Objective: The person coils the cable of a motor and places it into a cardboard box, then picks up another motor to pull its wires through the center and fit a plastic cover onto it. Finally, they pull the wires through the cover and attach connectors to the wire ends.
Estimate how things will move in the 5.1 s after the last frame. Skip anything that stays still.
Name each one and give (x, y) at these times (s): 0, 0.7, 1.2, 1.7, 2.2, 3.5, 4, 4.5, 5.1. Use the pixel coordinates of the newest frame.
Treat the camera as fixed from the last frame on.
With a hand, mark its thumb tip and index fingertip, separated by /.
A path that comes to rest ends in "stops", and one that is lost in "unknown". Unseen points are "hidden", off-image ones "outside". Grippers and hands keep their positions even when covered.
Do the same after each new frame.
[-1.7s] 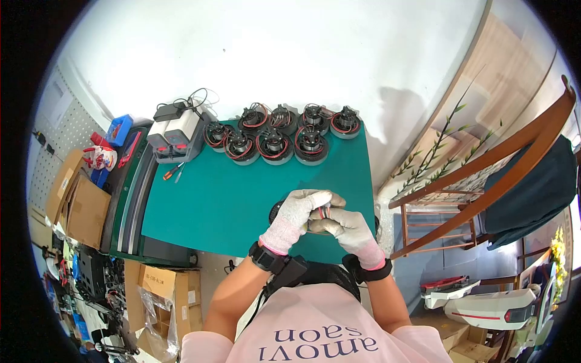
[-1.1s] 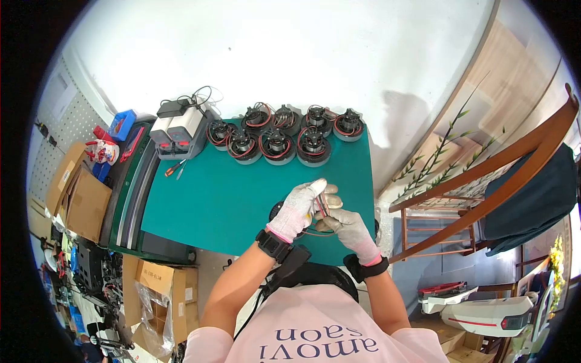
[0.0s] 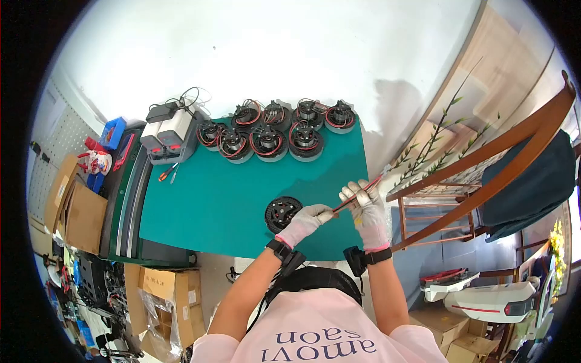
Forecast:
left hand: (333, 215)/(334, 215) (320, 222)/(319, 222) (310, 219)/(309, 216) (307, 215)/(306, 215) (296, 216)/(307, 215) (302, 213)/(308, 213) (300, 215)/(308, 216) (265, 226)/(268, 225) (268, 225)/(267, 215)
right hand: (362, 191)/(359, 183) (385, 194)/(383, 189) (387, 205)/(385, 198) (387, 218)/(384, 213) (385, 232)/(380, 228) (378, 238)/(376, 236) (378, 239)/(375, 237) (377, 240)/(373, 240) (375, 243)/(375, 238)

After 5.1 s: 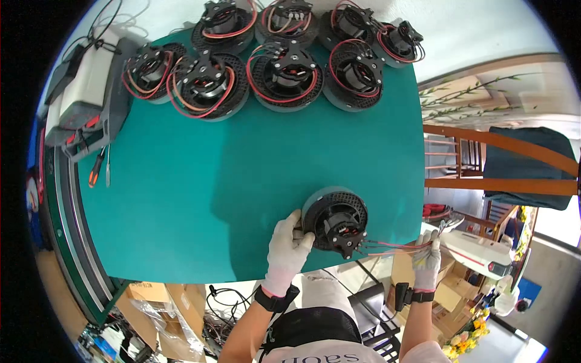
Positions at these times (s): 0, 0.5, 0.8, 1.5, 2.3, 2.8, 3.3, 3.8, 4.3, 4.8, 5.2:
black motor with gray base and red wires: (335, 221) (338, 221) (344, 224) (402, 291) outside (499, 333) (517, 355) (513, 355) (509, 356) (495, 356) outside
left hand: (309, 237)/(297, 214) (309, 236)/(297, 213) (309, 235)/(300, 212) (342, 266)/(344, 248) unknown
right hand: (439, 240)/(436, 231) (436, 249)/(434, 242) (435, 250)/(427, 245) (504, 264)/(499, 268) unknown

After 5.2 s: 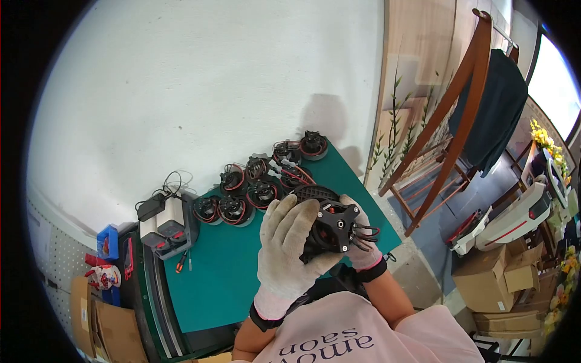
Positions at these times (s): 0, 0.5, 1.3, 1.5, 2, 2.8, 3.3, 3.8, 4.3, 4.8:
black motor with gray base and red wires: (325, 223) (317, 224) (324, 205) (322, 210) (290, 215) (350, 211) (334, 227) (332, 227) (348, 223) (358, 226)
left hand: (335, 255)/(312, 204) (326, 246)/(288, 194) (324, 247)/(284, 185) (295, 231)/(304, 206) (276, 223)/(276, 203) (312, 242)/(303, 209) (303, 249)/(308, 242) (286, 265)/(318, 244) (313, 268)/(321, 250) (309, 252)/(325, 235)
right hand: (344, 200)/(329, 199) (350, 196)/(325, 194) (366, 192)/(348, 170) (364, 193)/(344, 171) (320, 227)/(322, 191) (373, 203)/(350, 190) (368, 210)/(348, 190) (370, 236)/(370, 205) (386, 210)/(372, 193) (395, 208)/(372, 196)

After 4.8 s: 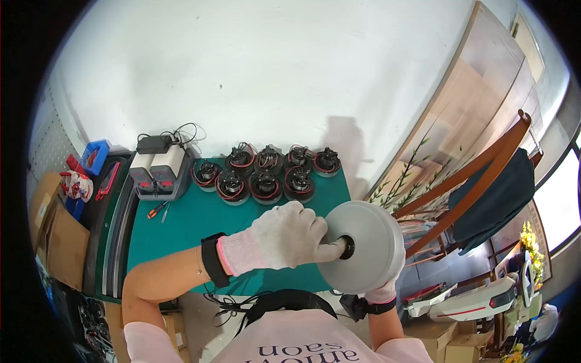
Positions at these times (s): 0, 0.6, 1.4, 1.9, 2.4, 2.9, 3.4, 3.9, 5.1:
black motor with gray base and red wires: (360, 247) (362, 250) (356, 248) (337, 253) (320, 247) (316, 228) (291, 224) (277, 242) (283, 246)
left hand: (310, 252)/(331, 243) (305, 249)/(327, 243) (306, 233)/(327, 234) (294, 263)/(302, 261) (274, 254)/(289, 256) (270, 190)/(295, 180) (258, 213)/(269, 208) (222, 224)/(227, 222) (268, 231)/(268, 236)
right hand: (396, 244)/(377, 228) (401, 250)/(385, 229) (391, 248)/(379, 230) (371, 261)/(368, 236) (354, 254)/(352, 230) (315, 247)/(303, 232) (306, 215)/(312, 209) (274, 246)/(277, 236) (304, 246)/(301, 250)

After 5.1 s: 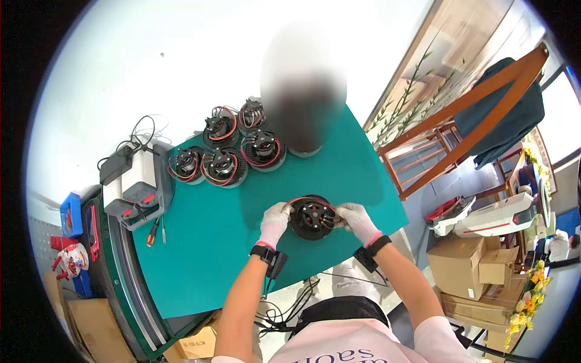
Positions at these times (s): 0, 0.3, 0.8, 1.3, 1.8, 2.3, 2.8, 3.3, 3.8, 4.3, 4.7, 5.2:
left hand: (288, 206)/(289, 210) (283, 226)/(287, 229) (304, 236)/(305, 242) (315, 236)/(317, 242) (325, 230)/(332, 238) (335, 223)/(339, 235) (296, 217)/(292, 211) (295, 215)/(295, 212) (297, 216)/(293, 214) (296, 219)/(292, 215) (295, 221)/(286, 215) (304, 235)/(287, 223)
right hand: (337, 210)/(333, 214) (329, 204)/(329, 204) (345, 214)/(344, 219) (332, 239)/(325, 242) (338, 229)/(333, 228) (340, 213)/(335, 213) (335, 211)/(331, 214) (334, 218)/(334, 221) (330, 218)/(332, 221) (329, 215)/(333, 222) (330, 220)/(332, 223) (330, 217)/(332, 214)

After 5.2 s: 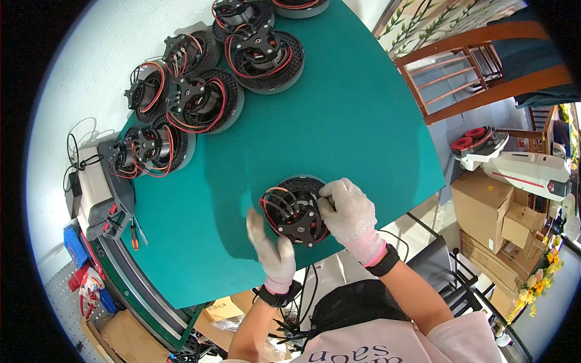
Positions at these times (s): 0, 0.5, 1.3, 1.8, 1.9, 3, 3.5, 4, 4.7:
left hand: (284, 237)/(258, 218) (311, 247)/(314, 244) (324, 251)/(330, 235) (331, 248)/(329, 225) (331, 248)/(329, 226) (309, 229)/(274, 194) (317, 229)/(271, 190) (316, 228)/(271, 190) (237, 220)/(230, 203)
right hand: (324, 200)/(327, 195) (326, 197)/(328, 191) (332, 208)/(322, 196) (338, 211)/(334, 196) (338, 210)/(334, 196) (320, 202)/(319, 199) (323, 202)/(331, 189) (323, 214)/(330, 221) (333, 236)/(340, 201)

